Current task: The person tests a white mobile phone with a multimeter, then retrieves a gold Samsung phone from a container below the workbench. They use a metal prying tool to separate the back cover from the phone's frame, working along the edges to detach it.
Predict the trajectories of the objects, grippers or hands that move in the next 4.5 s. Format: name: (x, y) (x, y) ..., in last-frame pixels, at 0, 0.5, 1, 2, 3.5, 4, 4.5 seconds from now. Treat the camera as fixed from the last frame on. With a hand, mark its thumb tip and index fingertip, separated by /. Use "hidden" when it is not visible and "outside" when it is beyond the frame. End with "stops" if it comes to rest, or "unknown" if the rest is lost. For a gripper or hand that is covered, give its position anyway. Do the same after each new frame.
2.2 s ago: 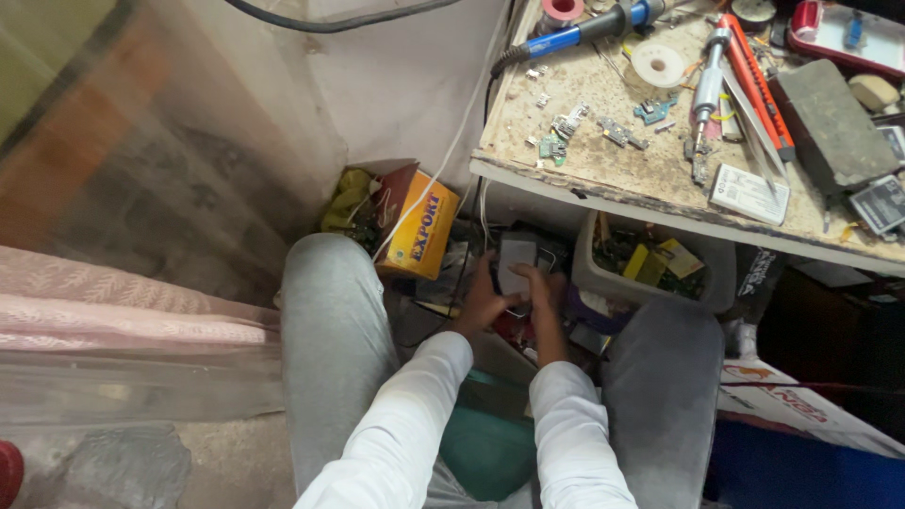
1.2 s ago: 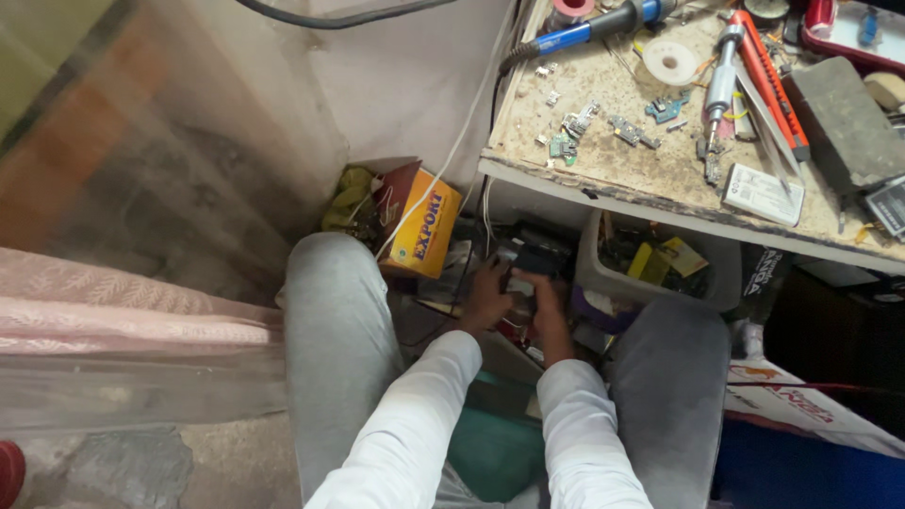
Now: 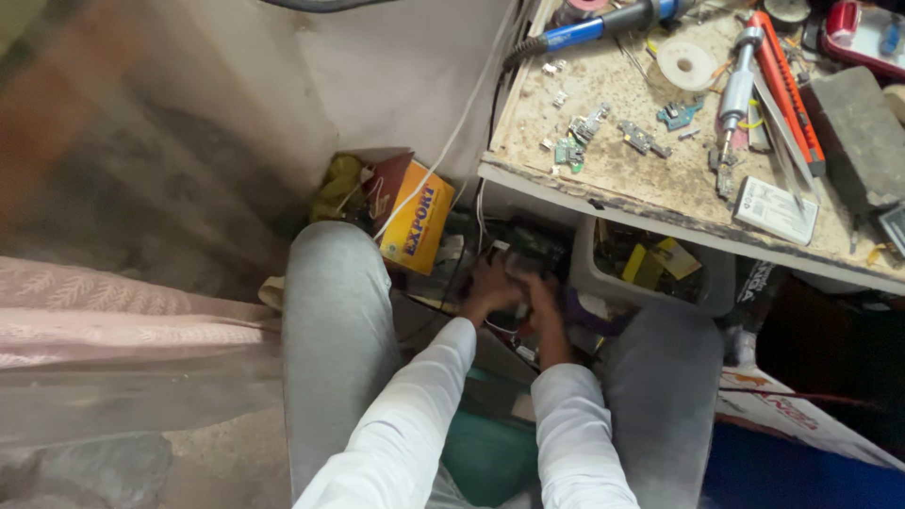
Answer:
stack of old phones: (520, 271) (517, 287) (514, 282) (519, 290) (501, 277) (466, 239) (488, 232)
yellow EXPORT cardboard box: (413, 215) (413, 215) (413, 215) (413, 215) (398, 208) (410, 207) (386, 216)
left hand: (530, 289)/(504, 244) (534, 280)/(512, 250) (490, 245)/(487, 257) (492, 242)/(475, 246) (417, 231)/(420, 227) (454, 287)/(448, 277) (446, 243)/(436, 258)
right hand: (515, 265)/(517, 266) (530, 261)/(526, 255) (528, 251)/(523, 253) (533, 256)/(528, 255) (512, 263)/(497, 258) (472, 214)/(465, 216) (490, 207)/(491, 207)

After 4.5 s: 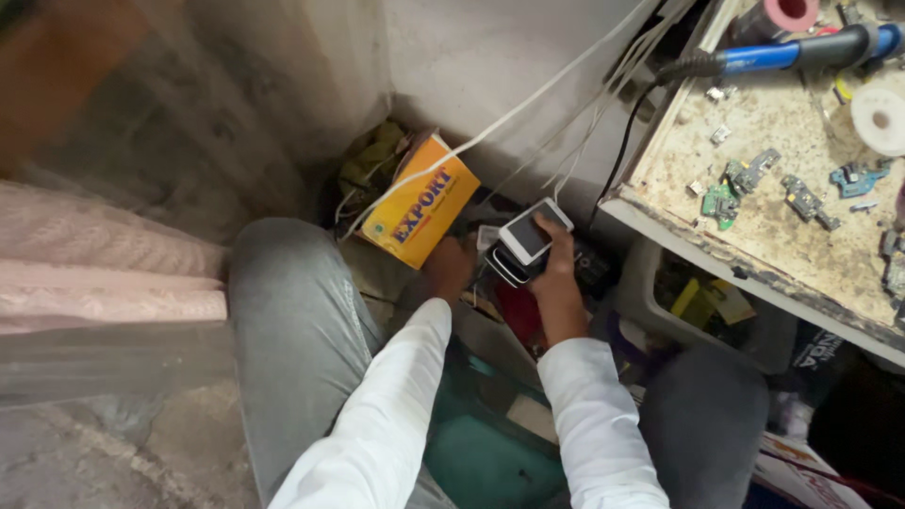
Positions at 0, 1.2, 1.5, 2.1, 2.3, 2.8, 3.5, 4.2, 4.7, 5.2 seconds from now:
stack of old phones: (529, 240) (476, 218) (481, 229) (478, 216) (475, 232) (473, 236) (461, 216) hidden hidden hidden
yellow EXPORT cardboard box: (420, 202) (412, 203) (434, 200) (421, 203) (420, 209) (418, 217) (406, 209) (419, 215) (419, 218) (456, 227)
left hand: (474, 240)/(459, 254) (442, 230)/(438, 231) (450, 232)/(452, 240) (463, 255)/(451, 233) (454, 268)/(447, 234) (452, 259)/(447, 235) (442, 236)/(450, 234) (465, 241)/(466, 245) (487, 219)/(481, 216) (497, 216)/(497, 213)
right hand: (538, 214)/(536, 214) (476, 194)/(478, 194) (498, 179)/(503, 185) (480, 194)/(480, 193) (469, 206)/(470, 195) (461, 229)/(506, 195) (464, 219)/(467, 226) (484, 211)/(490, 189) (496, 168)/(496, 166) (494, 233)/(502, 211)

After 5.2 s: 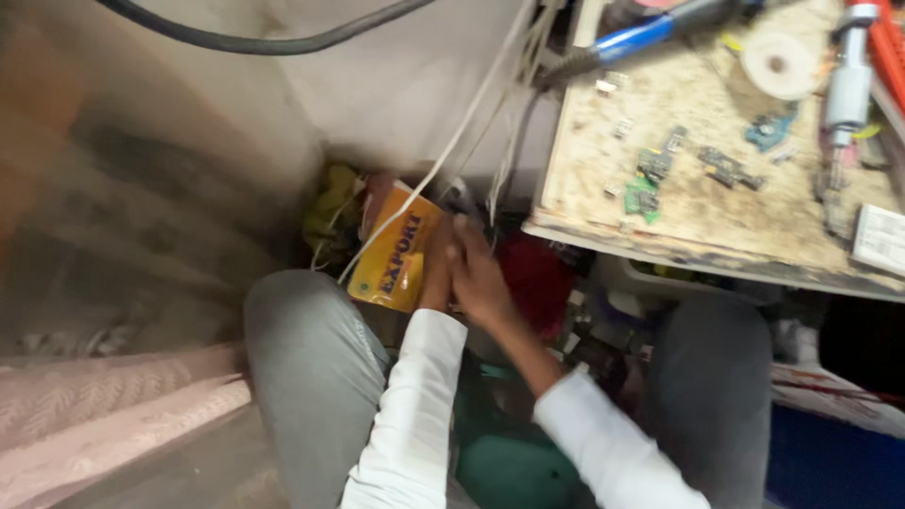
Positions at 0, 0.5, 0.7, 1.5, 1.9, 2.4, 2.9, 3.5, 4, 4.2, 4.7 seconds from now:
red cloth bag: (534, 280) (534, 280) (534, 280) (563, 309) (589, 312) (588, 319) (588, 319) (588, 319) (545, 297) (542, 306) (556, 302)
left hand: (463, 223)/(463, 218) (469, 243)/(466, 240) (525, 317)/(521, 308) (556, 313)/(549, 310) (574, 292)/(566, 289) (536, 289)/(532, 287) (575, 269)/(566, 258) (560, 260)/(581, 231) (549, 234)/(561, 208) (560, 244)/(576, 204) (566, 236)/(569, 218)
right hand: (455, 247)/(457, 222) (490, 324)/(503, 315) (510, 312)/(522, 310) (590, 285)/(584, 275) (627, 284)/(631, 272) (692, 325)/(690, 305) (618, 302)/(616, 285) (609, 300)/(608, 251) (556, 286)/(569, 258) (560, 279)/(579, 244) (561, 261)/(561, 258)

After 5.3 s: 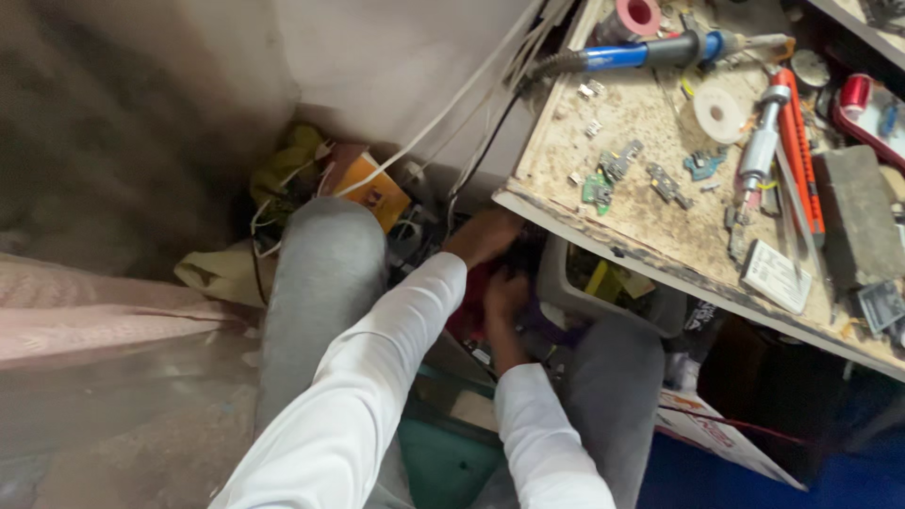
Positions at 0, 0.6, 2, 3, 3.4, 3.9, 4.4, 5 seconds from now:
gold Samsung phone: hidden hidden (538, 341) (540, 365) (644, 425) (718, 474) outside outside
long metal tweezers (prying tool): (795, 205) (795, 205) (807, 240) outside outside outside outside outside
red cloth bag: (475, 294) (490, 327) stops
left hand: (515, 228)/(521, 219) (528, 228)/(543, 197) (521, 303)/(579, 293) (488, 294)/(594, 300) (437, 320)/(612, 341) (351, 429)/(611, 371) (795, 473)/(871, 452) outside
right hand: (503, 254)/(514, 256) (540, 300)/(546, 295) outside outside (794, 430)/outside (872, 330)/outside outside outside

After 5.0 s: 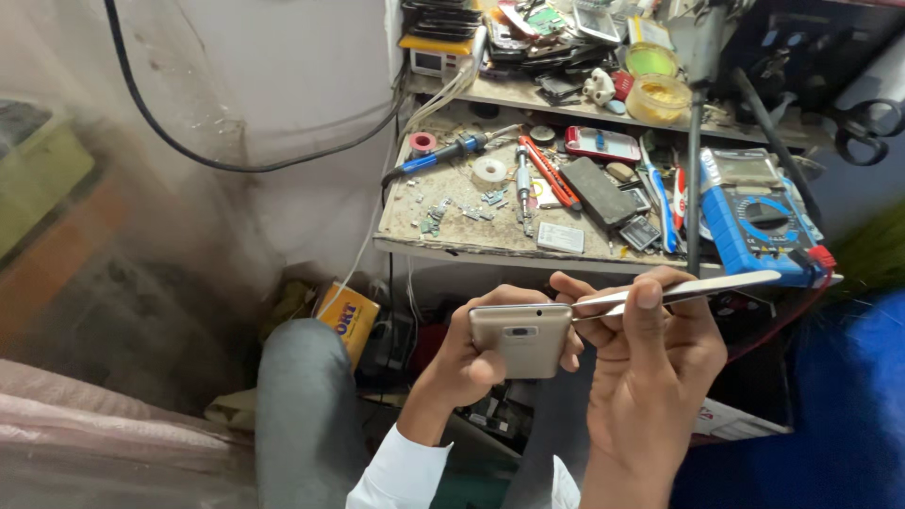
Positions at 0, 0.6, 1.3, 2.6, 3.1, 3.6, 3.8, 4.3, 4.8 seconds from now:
gold Samsung phone: (520, 339) (516, 335) (461, 256) (494, 204) (493, 203) (494, 205) stops
long metal tweezers (prying tool): (676, 293) (659, 289) (664, 269) (609, 151) (609, 151) (617, 162) (617, 166) (624, 172) (635, 165)
left hand: (473, 363)/(549, 303) (496, 378)/(548, 305) (495, 261)/(479, 234) (510, 199)/(487, 163) (511, 201)/(488, 167) (510, 209)/(492, 178) (512, 210)/(494, 181) (520, 209)/(503, 186) (527, 210)/(515, 187)
right hand: (652, 284)/(633, 287) (639, 282)/(618, 292) (624, 274)/(625, 250) (575, 152)/(551, 150) (574, 154)/(549, 152) (578, 165)/(552, 164) (580, 168)/(555, 165) (567, 170)/(549, 167) (567, 170)/(557, 168)

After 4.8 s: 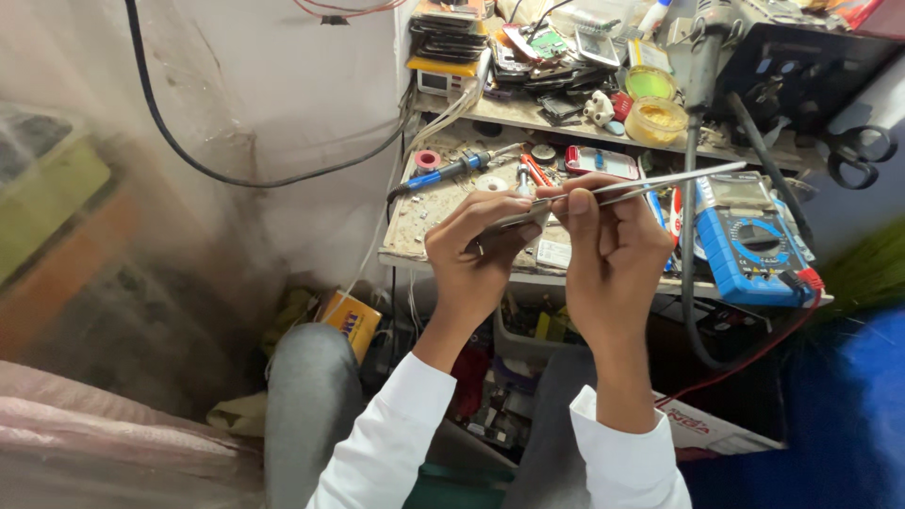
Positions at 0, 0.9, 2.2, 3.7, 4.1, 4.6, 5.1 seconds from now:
gold Samsung phone: (509, 223) (514, 238) (508, 236) (516, 262) (515, 257) (480, 223) (468, 224)
long metal tweezers (prying tool): (645, 184) (635, 168) (644, 192) (613, 170) (644, 169) (616, 209) (627, 208)
left hand: (536, 225)/(525, 203) (539, 231)/(529, 221) (535, 233)/(523, 221) (535, 257)/(528, 251) (541, 250)/(534, 239) (451, 215)/(451, 186) (444, 224)/(437, 207)
right hand: (577, 188)/(567, 185) (585, 191)/(565, 196) (574, 198)/(564, 202) (580, 213)/(556, 215) (604, 188)/(582, 197) (595, 206)/(601, 196) (592, 200)/(585, 194)

